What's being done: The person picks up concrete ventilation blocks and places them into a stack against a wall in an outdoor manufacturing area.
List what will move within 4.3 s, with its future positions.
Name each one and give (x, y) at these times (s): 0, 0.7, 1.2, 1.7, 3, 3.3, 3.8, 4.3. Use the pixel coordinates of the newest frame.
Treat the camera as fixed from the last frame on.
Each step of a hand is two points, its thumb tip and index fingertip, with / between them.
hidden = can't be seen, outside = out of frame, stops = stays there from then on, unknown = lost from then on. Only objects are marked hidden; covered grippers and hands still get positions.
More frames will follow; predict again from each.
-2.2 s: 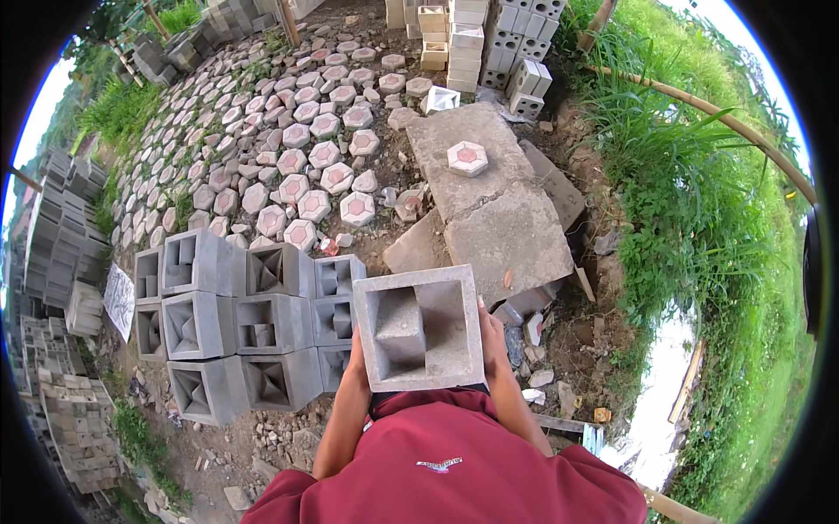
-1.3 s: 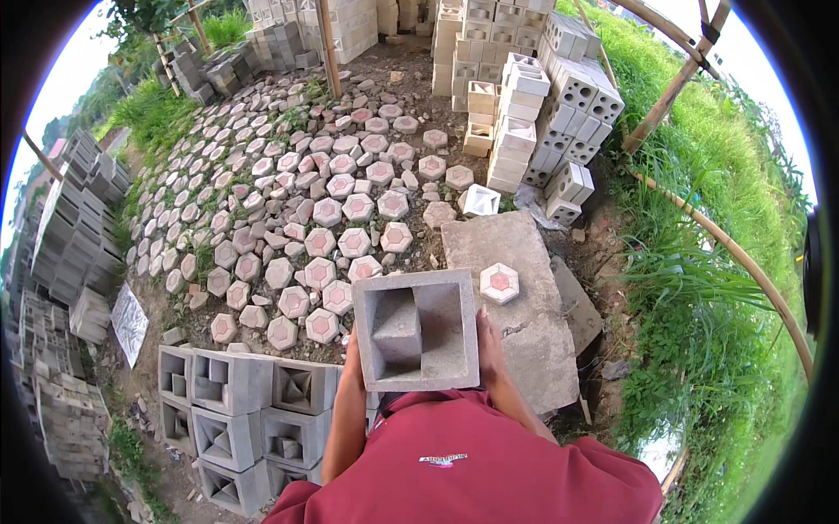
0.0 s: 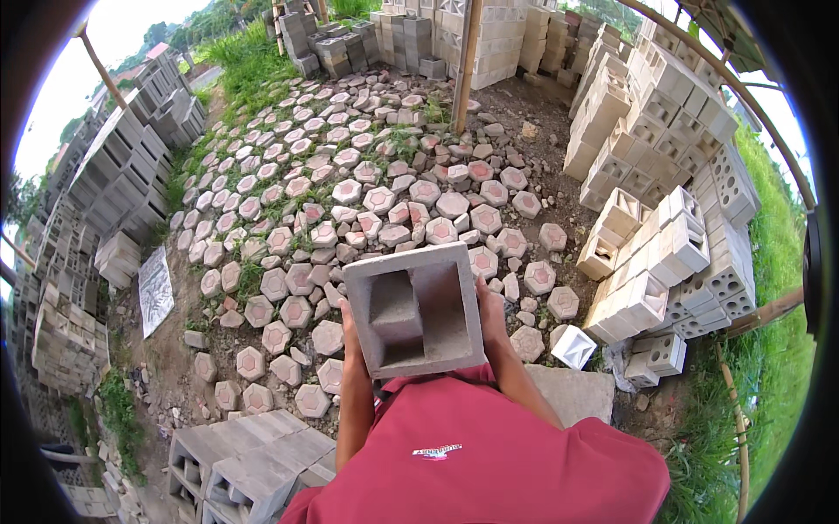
gray square concrete ventilation block: (414, 310) (348, 170) (318, 129) (321, 92) (283, 59) (303, 50) (341, 43) (360, 31)
left hand: (339, 299)/(373, 288) (300, 162)/(327, 168) (283, 136)/(300, 135) (289, 99)/(306, 100) (266, 61)/(272, 63) (287, 52)/(292, 55) (330, 37)/(334, 41) (351, 30)/(355, 32)
right hand: (481, 277)/(463, 301) (390, 147)/(381, 167) (350, 106)/(344, 120) (346, 72)/(341, 84) (303, 48)/(297, 55) (322, 38)/(316, 44) (357, 41)/(358, 45) (374, 26)/(371, 32)

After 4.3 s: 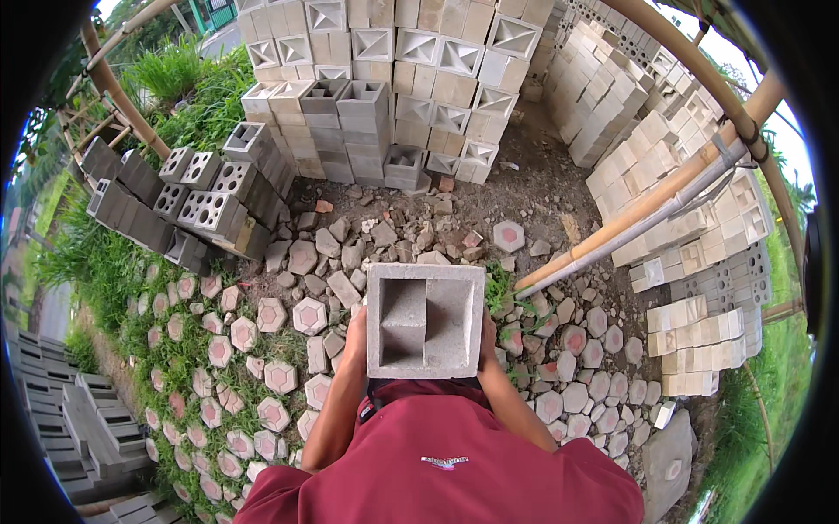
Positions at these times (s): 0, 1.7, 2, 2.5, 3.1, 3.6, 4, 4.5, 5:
gray square concrete ventilation block: (425, 321) (429, 180) (418, 176) (432, 177) (440, 184) (438, 181) (437, 180) (427, 171) (405, 156)
left hand: (367, 304)/(385, 307) (402, 188)/(410, 199) (397, 178)/(406, 188) (397, 172)/(396, 187) (394, 174)/(393, 180) (394, 173)/(393, 178) (394, 174)/(393, 180) (389, 185)/(397, 190) (385, 172)/(390, 168)
right hand: (482, 308)/(462, 315) (449, 189)/(448, 192) (436, 187)/(436, 189) (441, 186)/(443, 190) (449, 191)/(454, 198) (447, 188)/(450, 194) (446, 187)/(450, 193) (442, 176)/(443, 178) (419, 161)/(421, 162)

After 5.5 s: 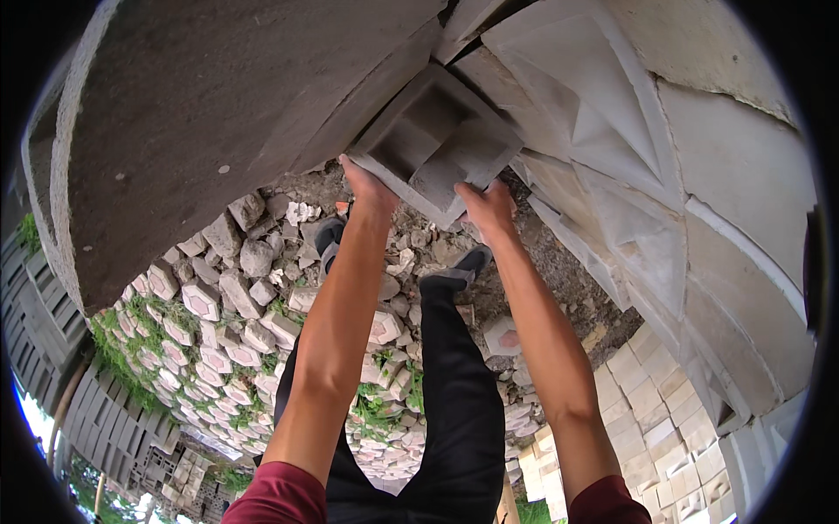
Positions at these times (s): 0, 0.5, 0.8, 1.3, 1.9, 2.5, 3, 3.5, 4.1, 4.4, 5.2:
left hand: (347, 147)/(377, 129) (351, 178)/(378, 166) (341, 277)/(358, 272) (310, 339)/(326, 332) (255, 429)/(262, 420) (262, 508)/(260, 499) outside outside outside outside outside
right hand: (457, 183)/(467, 173) (494, 189)/(468, 193) (429, 274)/(427, 278) (395, 311)/(410, 298) (249, 444)/(250, 425) (226, 498)/(230, 485) outside/(229, 522) outside outside outside outside

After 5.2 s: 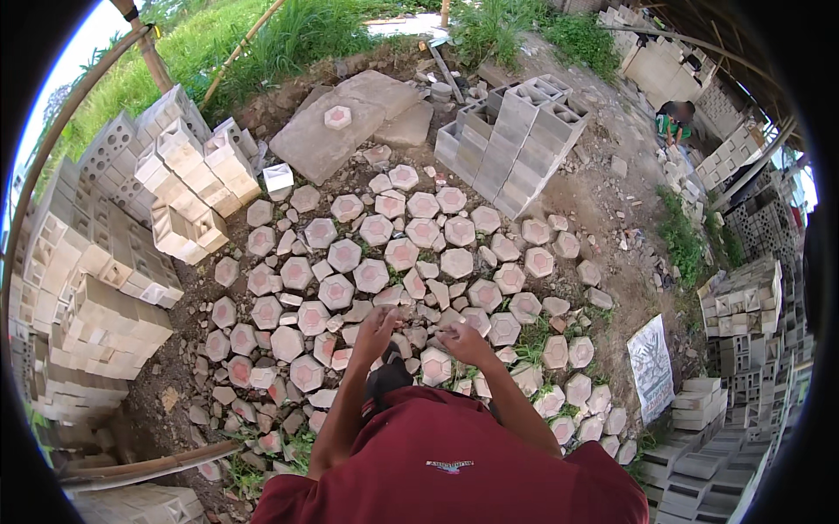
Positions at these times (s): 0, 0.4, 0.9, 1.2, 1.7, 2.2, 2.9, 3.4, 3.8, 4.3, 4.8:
left hand: (393, 314)/(396, 312) (356, 257)/(359, 259) (348, 172)/(349, 180) (364, 119)/(368, 126) (390, 81)/(392, 88) (403, 49)/(405, 54) (436, 26)/(438, 30) (468, 29)/(469, 33) (475, 30)/(475, 34) (490, 43)/(488, 47) (496, 71)/(491, 75)
right hand: (439, 337)/(445, 328) (418, 256)/(414, 261) (394, 158)/(397, 161) (406, 112)/(405, 118) (413, 87)/(412, 91) (419, 57)/(420, 63) (450, 29)/(453, 34) (474, 33)/(476, 36) (480, 30)/(481, 33) (483, 49)/(482, 54) (489, 76)/(485, 81)

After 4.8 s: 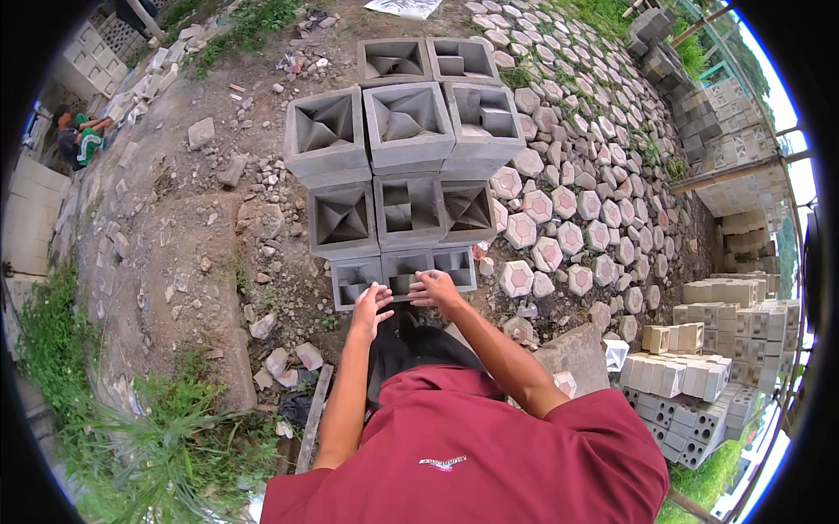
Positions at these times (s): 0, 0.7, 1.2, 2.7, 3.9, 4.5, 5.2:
gray square concrete ventilation block: (408, 207) (409, 206) (423, 231) (651, 342) (677, 143) (671, 97) (683, 66)
left hand: (375, 283)/(387, 287) (372, 261)/(383, 269) (345, 276)/(359, 282) (618, 296)/(613, 312) (653, 119)/(651, 133) (636, 85)/(640, 91) (662, 56)/(664, 61)
right hand: (418, 272)/(418, 278) (406, 229)/(423, 240) (435, 256)/(436, 261) (659, 378)/(645, 358) (692, 173)/(684, 164) (694, 110)/(686, 107) (699, 84)/(692, 82)

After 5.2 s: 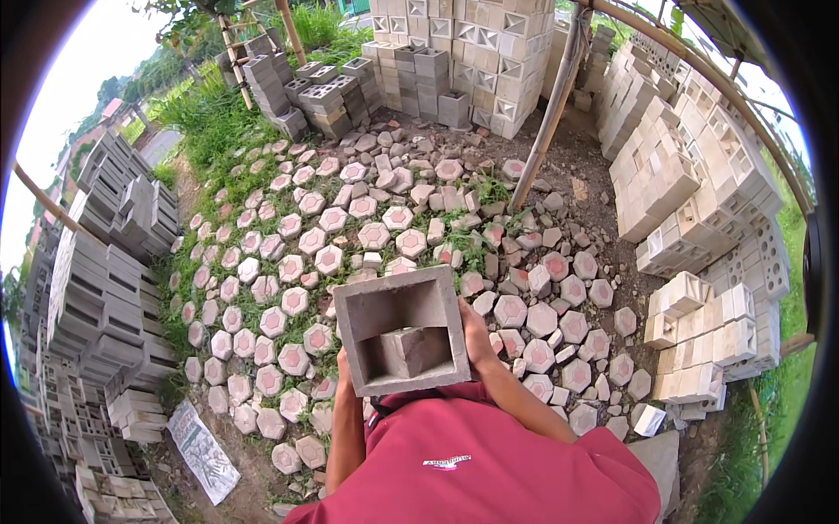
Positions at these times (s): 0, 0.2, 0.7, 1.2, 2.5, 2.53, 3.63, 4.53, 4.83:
gray square concrete ventilation block: (401, 330) (410, 287) (398, 176) (412, 136) (443, 113) (445, 111) (454, 95) stops
left hand: (354, 339)/(367, 336) (359, 290)/(373, 289) (362, 189)/(371, 187) (382, 140)/(390, 143) (420, 120)/(425, 124) (422, 117)/(427, 122) (436, 92)/(440, 98) stops
right hand: (465, 301)/(446, 297) (468, 264)/(451, 266) (439, 150)/(426, 159) (448, 122)/(441, 128) (462, 100)/(462, 110) (463, 98)/(464, 107) (461, 95)/(464, 98) stops

